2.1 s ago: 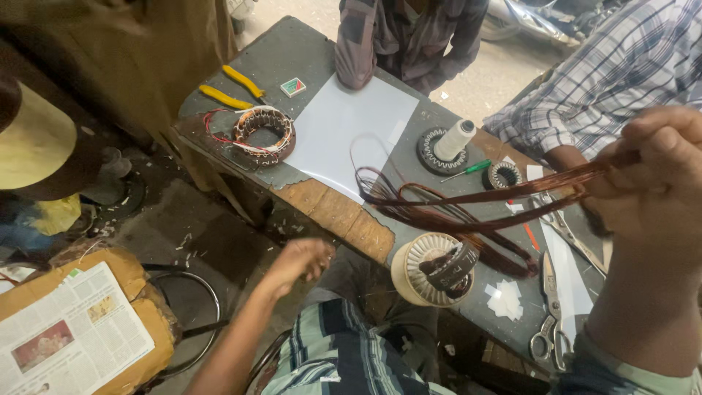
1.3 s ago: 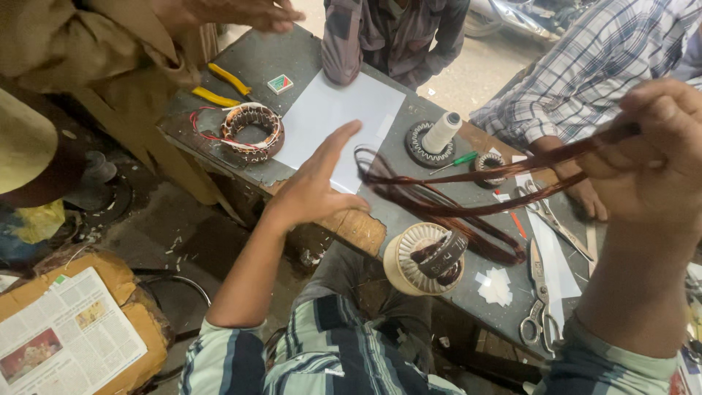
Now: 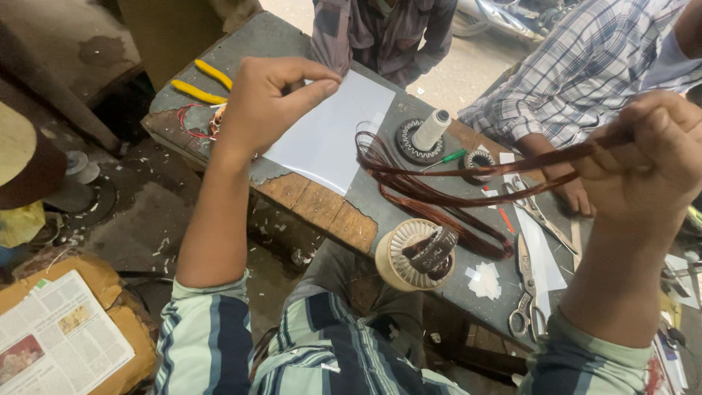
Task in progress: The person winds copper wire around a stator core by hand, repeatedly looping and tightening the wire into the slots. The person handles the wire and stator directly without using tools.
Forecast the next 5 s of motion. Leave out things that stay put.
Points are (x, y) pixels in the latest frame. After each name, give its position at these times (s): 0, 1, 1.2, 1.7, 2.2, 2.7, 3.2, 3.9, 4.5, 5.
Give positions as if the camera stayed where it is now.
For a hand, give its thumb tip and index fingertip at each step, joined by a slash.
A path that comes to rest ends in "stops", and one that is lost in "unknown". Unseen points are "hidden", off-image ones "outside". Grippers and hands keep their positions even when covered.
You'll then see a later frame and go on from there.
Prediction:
long copper wire coil: (499, 170) (512, 123) (515, 126) (515, 130) (523, 124) (519, 158) (508, 167) (522, 145) (467, 157) (471, 156)
left hand: (331, 87)/(332, 77) (351, 145)/(357, 133) (391, 159)/(395, 129) (409, 160)/(423, 158) (372, 134)/(372, 111) (345, 147)/(352, 134) (317, 79)/(320, 76) (422, 160)/(434, 108) (336, 182)/(350, 187) (335, 177)/(363, 173)
right hand: (659, 116)/(630, 119) outside/(678, 137) outside/(686, 155) outside/(686, 156) outside/(699, 161) outside/(694, 163) outside/(691, 175) outside/(671, 153) (629, 63)/(610, 80) (632, 60)/(640, 99)

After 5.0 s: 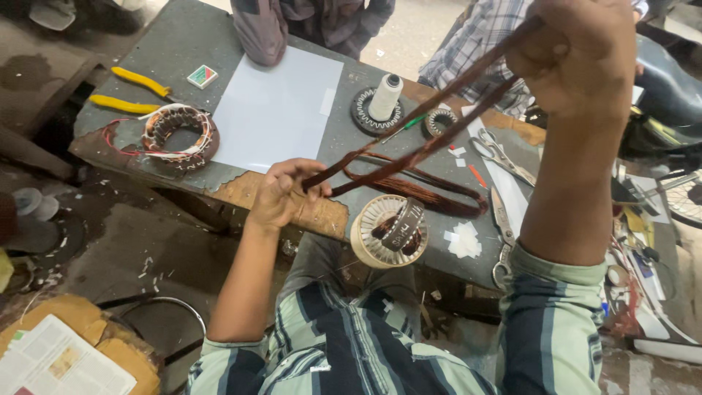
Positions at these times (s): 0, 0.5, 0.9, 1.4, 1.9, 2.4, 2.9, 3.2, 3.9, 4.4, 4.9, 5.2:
long copper wire coil: (417, 132) (399, 108) (366, 170) (339, 156) (316, 152) (312, 143) (331, 145) (333, 143) (327, 137) (335, 156) (311, 180) (303, 195)
stator core with white lettering: (403, 226) (403, 226) (403, 226) (403, 226) (403, 226) (403, 226) (403, 226) (403, 226) (403, 226) (403, 226) (403, 226) (387, 233)
left hand: (286, 181)/(317, 170) (395, 193)/(387, 139) (388, 205)/(393, 165) (367, 173)/(373, 144) (351, 173)/(367, 138) (360, 169)/(375, 141) (369, 191)/(379, 139) (373, 190)/(382, 138) (369, 186)/(381, 135) (368, 197)/(386, 158) (336, 214)/(350, 187) (341, 235)/(351, 211)
right hand: (553, 0)/(568, 41) (468, 72)/(441, 91) (449, 185)/(432, 167) (483, 310)/(492, 294) (473, 304)/(447, 309) (416, 176)/(400, 156) (414, 177)/(423, 162) (413, 191)/(418, 163) (400, 185)/(401, 153) (407, 191)/(410, 174) (417, 234)/(413, 227) (397, 243)/(392, 230)

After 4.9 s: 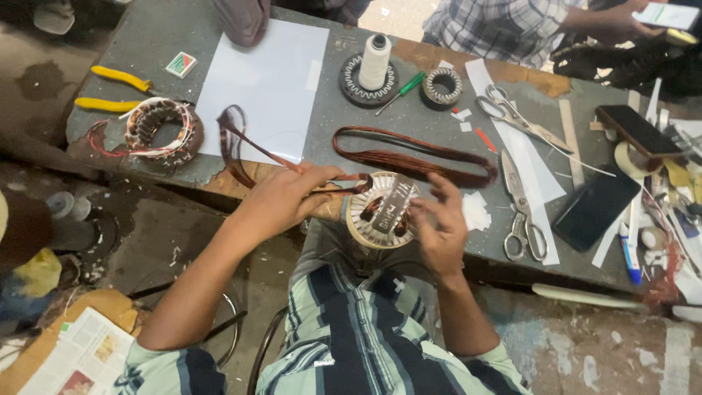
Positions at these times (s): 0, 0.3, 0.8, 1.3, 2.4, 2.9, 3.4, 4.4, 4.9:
long copper wire coil: (294, 168) (289, 184) (304, 193) (345, 197) (379, 203) (375, 209) (377, 210) (386, 214) (393, 214)
stator core with white lettering: (393, 205) (382, 216) (390, 219) (380, 217) (349, 205) (358, 212) (361, 215) (370, 219) (377, 222)
left hand: (326, 201)/(337, 171) (334, 222)/(343, 195) (339, 228)/(355, 203) (315, 211)/(343, 205) (323, 213)/(338, 205) (329, 206)/(341, 200) (338, 206)/(343, 199) (357, 211)/(355, 203) (364, 212)/(362, 204)
right hand: (419, 213)/(415, 205) (398, 224)/(392, 211) (397, 230)/(390, 214) (429, 223)/(426, 214) (388, 250)/(394, 234) (383, 221)/(387, 210) (382, 222)/(387, 210) (415, 258)/(422, 249) (444, 262)/(441, 253)

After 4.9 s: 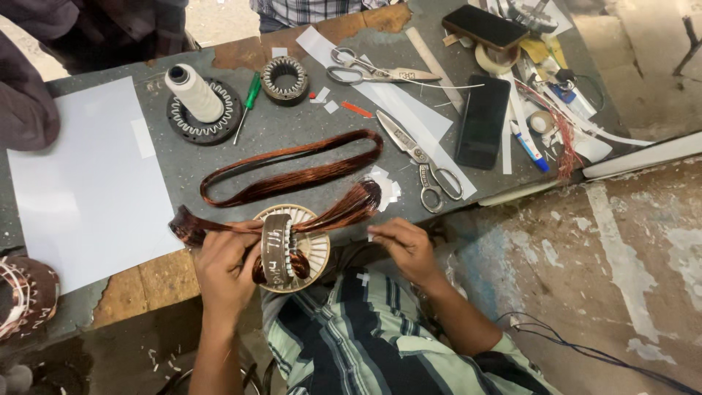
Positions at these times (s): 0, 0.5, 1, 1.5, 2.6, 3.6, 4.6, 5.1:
long copper wire coil: (296, 227) (296, 227) (300, 226) (288, 229) (292, 232) (291, 230) (373, 219) (364, 227)
small white insulation paper piece: (371, 237) (374, 252) (351, 248) (293, 237) (314, 252) hidden hidden hidden
left hand: (263, 242)/(256, 236) (264, 241)/(259, 234) (260, 241)/(255, 232) (257, 244)/(250, 239) (255, 248)/(254, 239) (239, 229)/(242, 213) (248, 237)/(253, 223) (256, 232)/(265, 226)
right hand: (378, 240)/(371, 233) (370, 260)/(372, 243) (357, 256)/(352, 247) (303, 242)/(302, 232) (307, 256)/(306, 243) (307, 240)/(298, 228) (484, 188)/(478, 187) (436, 197)/(433, 178)

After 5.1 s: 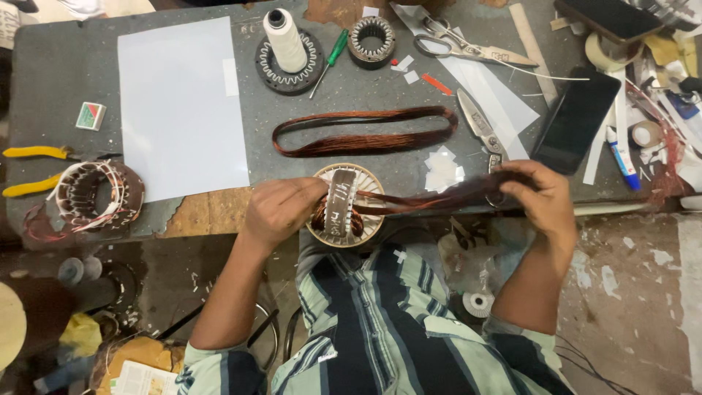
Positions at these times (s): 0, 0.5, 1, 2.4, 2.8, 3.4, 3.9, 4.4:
long copper wire coil: (422, 203) (444, 164) (448, 169) (386, 219) (394, 220) (395, 218) (398, 223) (403, 219)
left hand: (317, 187)/(326, 183) (321, 199)/(328, 187) (329, 205)/(336, 191) (308, 207)/(323, 195) (315, 208)/(319, 195) stops
right hand: (504, 185)/(505, 165) (382, 212)/(374, 195) (387, 218)/(368, 207) (394, 212)/(380, 197) (412, 202)/(397, 191) (415, 219)/(408, 196) (424, 226)/(415, 205) (452, 213)/(444, 196)

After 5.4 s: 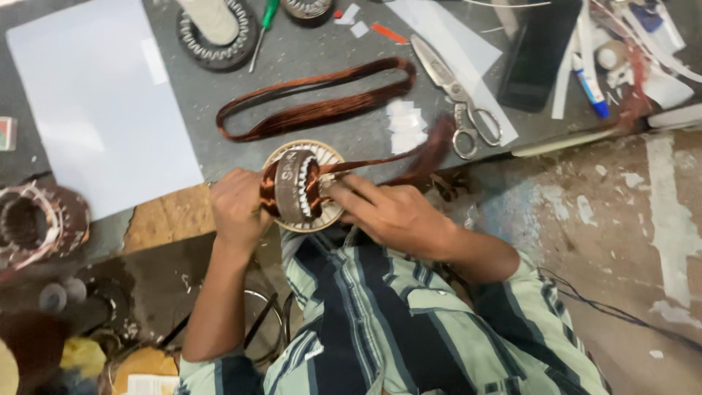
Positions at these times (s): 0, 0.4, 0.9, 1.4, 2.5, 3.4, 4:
long copper wire coil: (373, 163) (384, 175) (391, 182) (385, 199) (337, 198) (336, 202) (332, 206)
stator core with white lettering: (293, 185) (306, 188) (307, 191) (304, 198) (298, 187) (291, 188) (281, 192)
left hand: (278, 183)/(271, 183) (293, 182)/(278, 195) (298, 182)/(279, 197) (288, 194)/(282, 192) (285, 191)/(278, 185) (275, 192)/(275, 181) (274, 187)/(267, 178)
right hand: (348, 225)/(332, 190) (404, 197)/(392, 181) (467, 183)/(464, 174) (447, 224)/(449, 203) (335, 190)/(330, 174) (338, 185)/(329, 173) (325, 178)/(320, 166)

